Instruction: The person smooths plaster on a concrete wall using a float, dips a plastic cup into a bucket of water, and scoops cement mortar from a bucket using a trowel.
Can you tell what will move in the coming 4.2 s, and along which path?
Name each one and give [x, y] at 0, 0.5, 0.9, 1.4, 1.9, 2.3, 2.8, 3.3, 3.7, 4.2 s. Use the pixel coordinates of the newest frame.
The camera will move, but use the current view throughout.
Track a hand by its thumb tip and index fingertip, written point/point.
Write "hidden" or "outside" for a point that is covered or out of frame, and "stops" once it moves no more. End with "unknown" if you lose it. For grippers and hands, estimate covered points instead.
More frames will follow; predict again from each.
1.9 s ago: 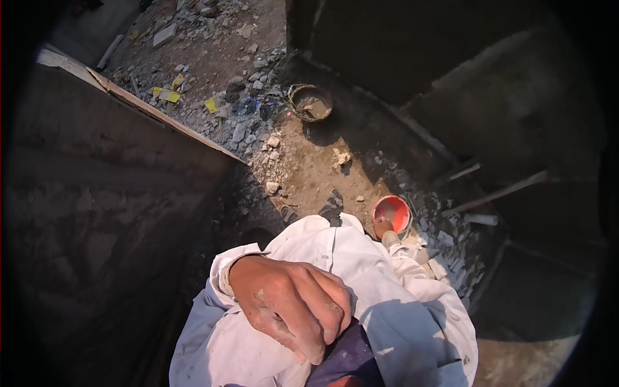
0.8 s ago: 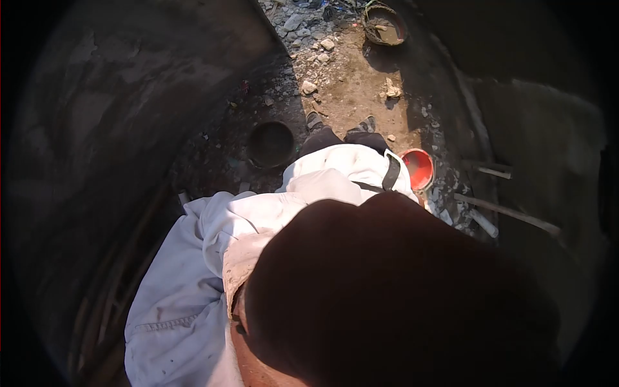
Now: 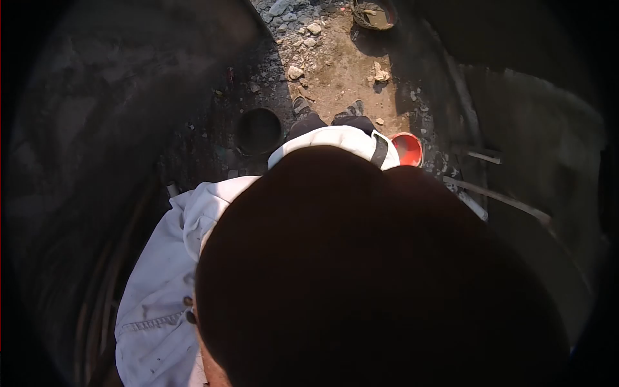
wooden-handled metal trowel: [372, 14] [372, 14] [372, 14] [372, 14] [372, 14] [377, 14] outside outside outside [399, 0]
left hand: outside [307, 232]/[296, 209] [296, 43]/[296, 45] [347, 48]/[350, 47] [359, 60]/[357, 61] [354, 58]/[354, 60] [352, 52]/[351, 50] [365, 41]/[364, 36] [359, 46]/[361, 44] [307, 84]/[308, 82]
right hand: [395, 173]/[398, 171] [398, 163]/[399, 160] [416, 146]/[416, 150] [413, 22]/[412, 24] [365, 12]/[369, 17] [380, 14]/[384, 16] outside outside outside outside

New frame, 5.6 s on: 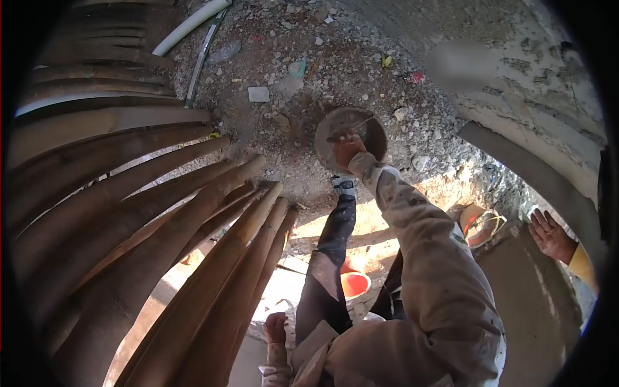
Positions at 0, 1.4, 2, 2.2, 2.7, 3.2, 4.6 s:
dark red cement-stained bucket: [350, 138] [529, 313] [573, 238] [573, 238] hidden hidden hidden
wooden plastering float: [366, 334] [366, 334] [366, 334] [366, 334] [366, 334] [386, 335] [508, 271]
left hand: [283, 316]/[283, 315] [550, 297]/[548, 296] [478, 339]/[479, 339] [454, 347]/[454, 347] [447, 315]/[448, 311] [440, 342]/[440, 340] [417, 348]/[416, 348]
right hand: [339, 151]/[336, 142] [519, 349]/[520, 348] [312, 332]/[306, 329] [330, 332]/[327, 330] [361, 343]/[361, 337] [385, 341]/[386, 337] [505, 282]/[506, 279]

